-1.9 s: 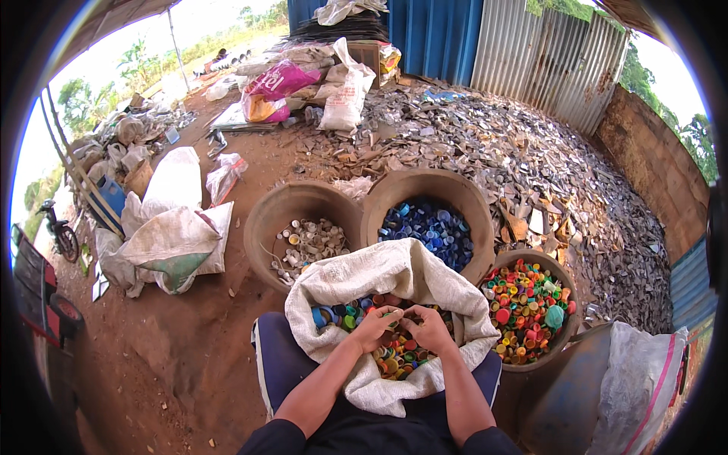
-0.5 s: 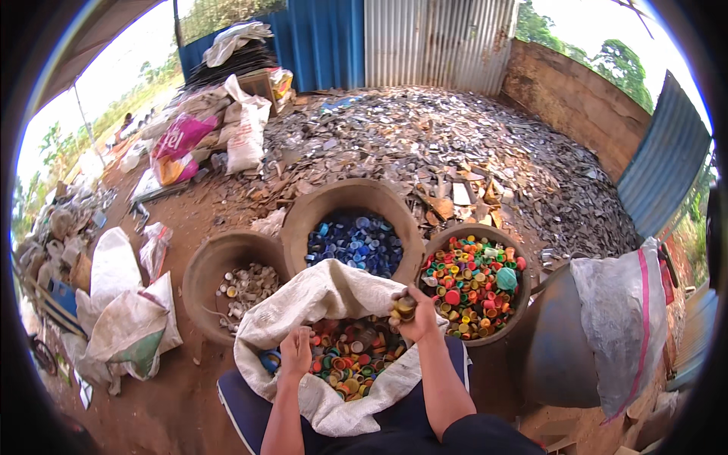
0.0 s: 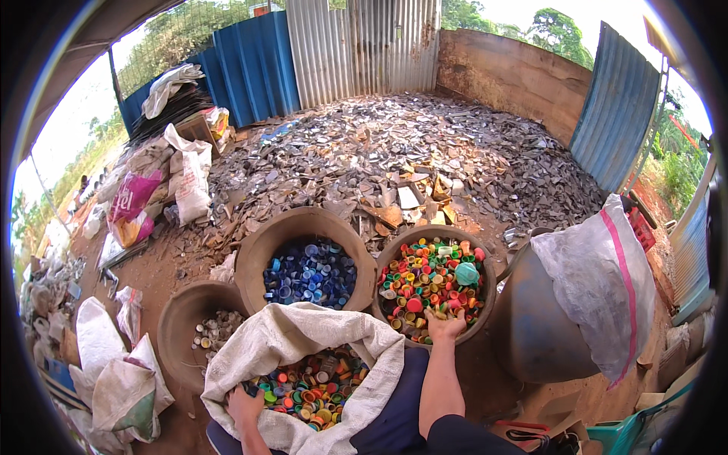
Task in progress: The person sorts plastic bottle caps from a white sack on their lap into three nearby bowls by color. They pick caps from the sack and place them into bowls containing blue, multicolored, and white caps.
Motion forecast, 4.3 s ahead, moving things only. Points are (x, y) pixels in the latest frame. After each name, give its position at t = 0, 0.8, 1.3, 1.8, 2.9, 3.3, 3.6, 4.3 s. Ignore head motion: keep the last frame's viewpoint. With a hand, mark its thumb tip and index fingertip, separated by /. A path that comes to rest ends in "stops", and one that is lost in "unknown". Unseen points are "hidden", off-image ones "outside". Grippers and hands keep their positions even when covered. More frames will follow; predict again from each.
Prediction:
left hand: (263, 393)/(238, 381) (290, 409)/(263, 376) (320, 397)/(299, 365) (309, 391)/(297, 371) (279, 364)/(282, 376) (292, 383)/(284, 378) (303, 384)/(291, 381) (311, 391)/(296, 394)
right hand: (462, 311)/(447, 305) (306, 363)/(305, 358) (304, 368)/(302, 362) (323, 360)/(318, 357) (322, 363)/(320, 355) (321, 346)/(321, 348) (303, 373)/(312, 366) (315, 350)/(318, 356)

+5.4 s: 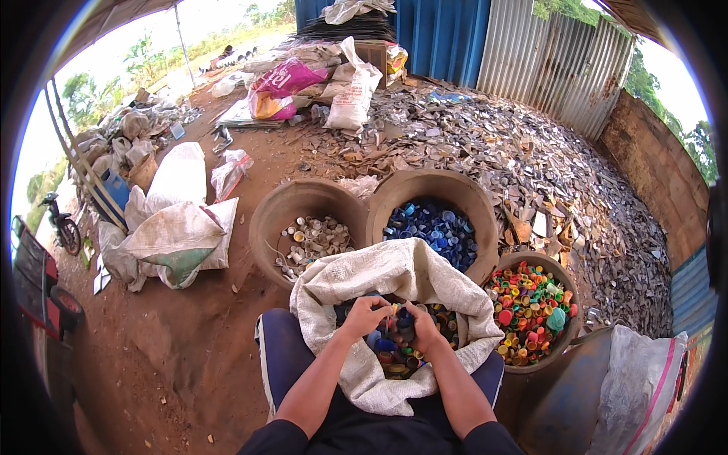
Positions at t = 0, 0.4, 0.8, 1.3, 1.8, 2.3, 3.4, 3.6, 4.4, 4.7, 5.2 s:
handful of blue bottle caps: (406, 318) (407, 315) (376, 306) (419, 307) (405, 309) (405, 311) (397, 321) (387, 322) (380, 332) (381, 320) (391, 324)
left hand: (392, 311)/(390, 313) (374, 334)/(362, 325) (370, 333)/(368, 325) (385, 320)/(391, 315) (401, 322)/(394, 315) (404, 322)/(397, 308) (389, 303)/(394, 304) (388, 306)/(395, 306) (380, 341)/(380, 329) (384, 332)/(390, 312) (402, 335)/(402, 320)
right hand: (407, 304)/(394, 315) (403, 302)/(401, 309) (376, 310)/(384, 301) (426, 306)/(418, 288) (406, 308)/(402, 293) (409, 310)/(402, 295) (407, 306)/(397, 304) (408, 311)/(399, 309) (406, 358)/(401, 350) (405, 344)/(403, 336) (404, 327)/(406, 325)

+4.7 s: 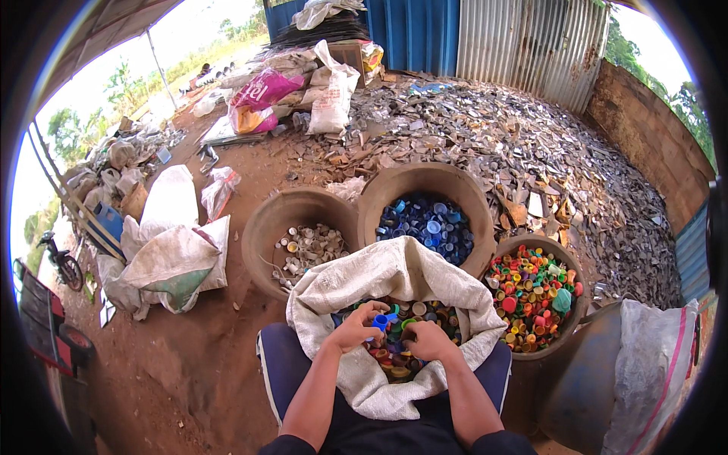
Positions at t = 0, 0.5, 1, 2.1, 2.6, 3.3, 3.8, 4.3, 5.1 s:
handful of blue bottle caps: (380, 324) (391, 327) (404, 326) (414, 283) hidden hidden hidden hidden hidden
left hand: (384, 336)/(388, 315) (403, 337)/(401, 321) (406, 327)/(410, 312) (414, 298)/(416, 277) (388, 322)/(386, 308) (404, 353)/(398, 313) (407, 354)/(406, 313) (388, 338)/(387, 308) (410, 324)/(405, 311)
right hand: (408, 345)/(405, 337) (405, 329)/(406, 326) (415, 306)/(398, 311) (442, 304)/(442, 306) (448, 306)/(442, 301) (451, 305)/(448, 303) (412, 315)/(410, 316) (426, 304)/(413, 306) (427, 302)/(420, 294)

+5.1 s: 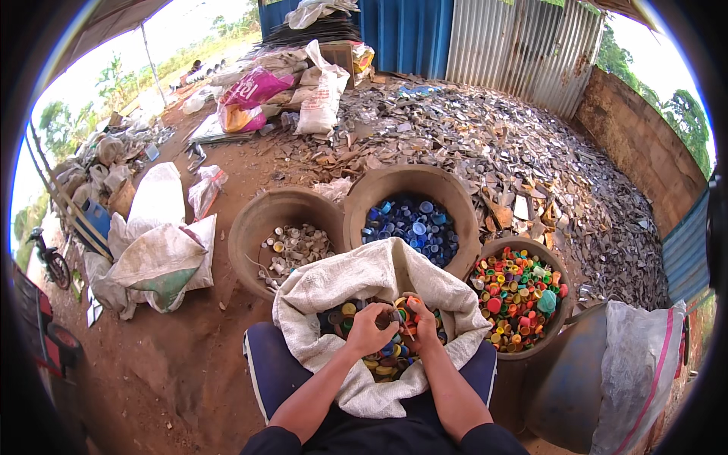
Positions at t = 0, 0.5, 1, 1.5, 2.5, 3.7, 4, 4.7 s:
handful of orange and multicolored bottle caps: (407, 313) (412, 312) (413, 313) (410, 315) (415, 315) (518, 332) (507, 315) (484, 318)
left hand: (396, 323)/(390, 311) (391, 315)/(389, 308) (381, 323)/(373, 316) (376, 319)/(378, 316) (378, 330)/(376, 319) (357, 339)/(359, 330) (463, 329)/(454, 328) (467, 330)/(465, 333)
right hand: (412, 301)/(405, 294) (414, 300)/(411, 292) (416, 299)/(412, 292) (414, 301)/(409, 296) (429, 295)/(414, 296) (531, 323)/(526, 324) (512, 308)/(514, 302) (472, 317)/(478, 309)

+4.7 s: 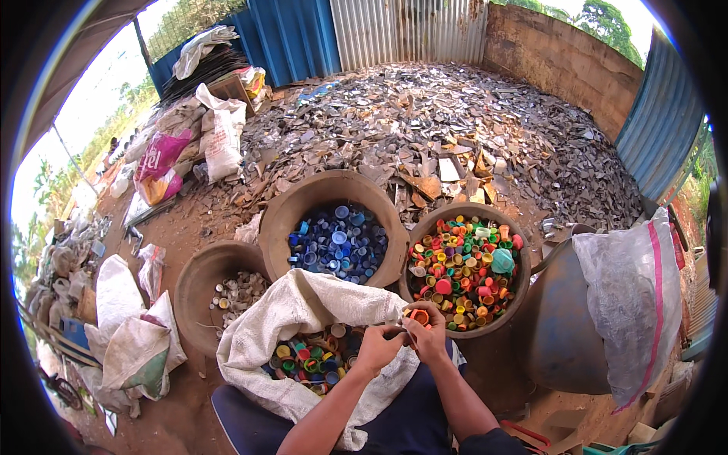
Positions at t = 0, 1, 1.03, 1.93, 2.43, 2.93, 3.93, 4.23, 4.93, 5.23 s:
handful of orange and multicolored bottle caps: (419, 317) (407, 333) (407, 333) (465, 317) hidden hidden hidden hidden hidden hidden
left hand: (406, 334)/(407, 337) (403, 344)/(393, 332) (402, 344)/(393, 332) (351, 348)/(351, 347) (347, 373)/(350, 365) (375, 363)/(370, 331) (317, 383)/(301, 358) (337, 386)/(316, 353) (312, 368)/(305, 353) (304, 360)/(298, 351)
right hand: (405, 321)/(409, 311) (400, 328)/(400, 319) (400, 327)/(400, 319) (474, 300)/(466, 302) (516, 284)/(505, 288) (387, 323)/(373, 328) (343, 343)/(350, 335) (325, 352)/(334, 342) (332, 355)/(331, 342) (335, 352)/(328, 341)

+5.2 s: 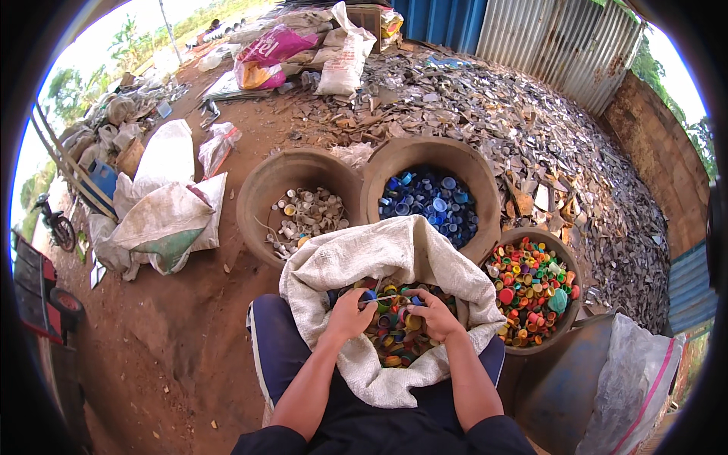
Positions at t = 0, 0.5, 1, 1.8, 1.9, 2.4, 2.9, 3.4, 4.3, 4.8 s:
handful of blue and purple bottle caps: (416, 300) (417, 305) (412, 310) (407, 316) (394, 320) (388, 321) (406, 311) (422, 318) (400, 319) (389, 315)
left hand: (373, 304)/(368, 291) (365, 300)/(364, 281) (393, 313)/(386, 311) (379, 347)/(383, 340) (379, 348)/(381, 339) (377, 333)/(362, 328) (370, 320)/(387, 315) (377, 312)/(380, 311) (375, 314)/(372, 314) (389, 322)/(390, 300)
right hand: (409, 309)/(404, 296) (413, 307)/(409, 295) (408, 313)/(401, 296) (401, 322)/(403, 313) (394, 326)/(393, 311) (395, 325)/(393, 311) (403, 319)/(408, 312) (413, 303)/(415, 309) (396, 327)/(396, 322) (400, 295)/(383, 303)

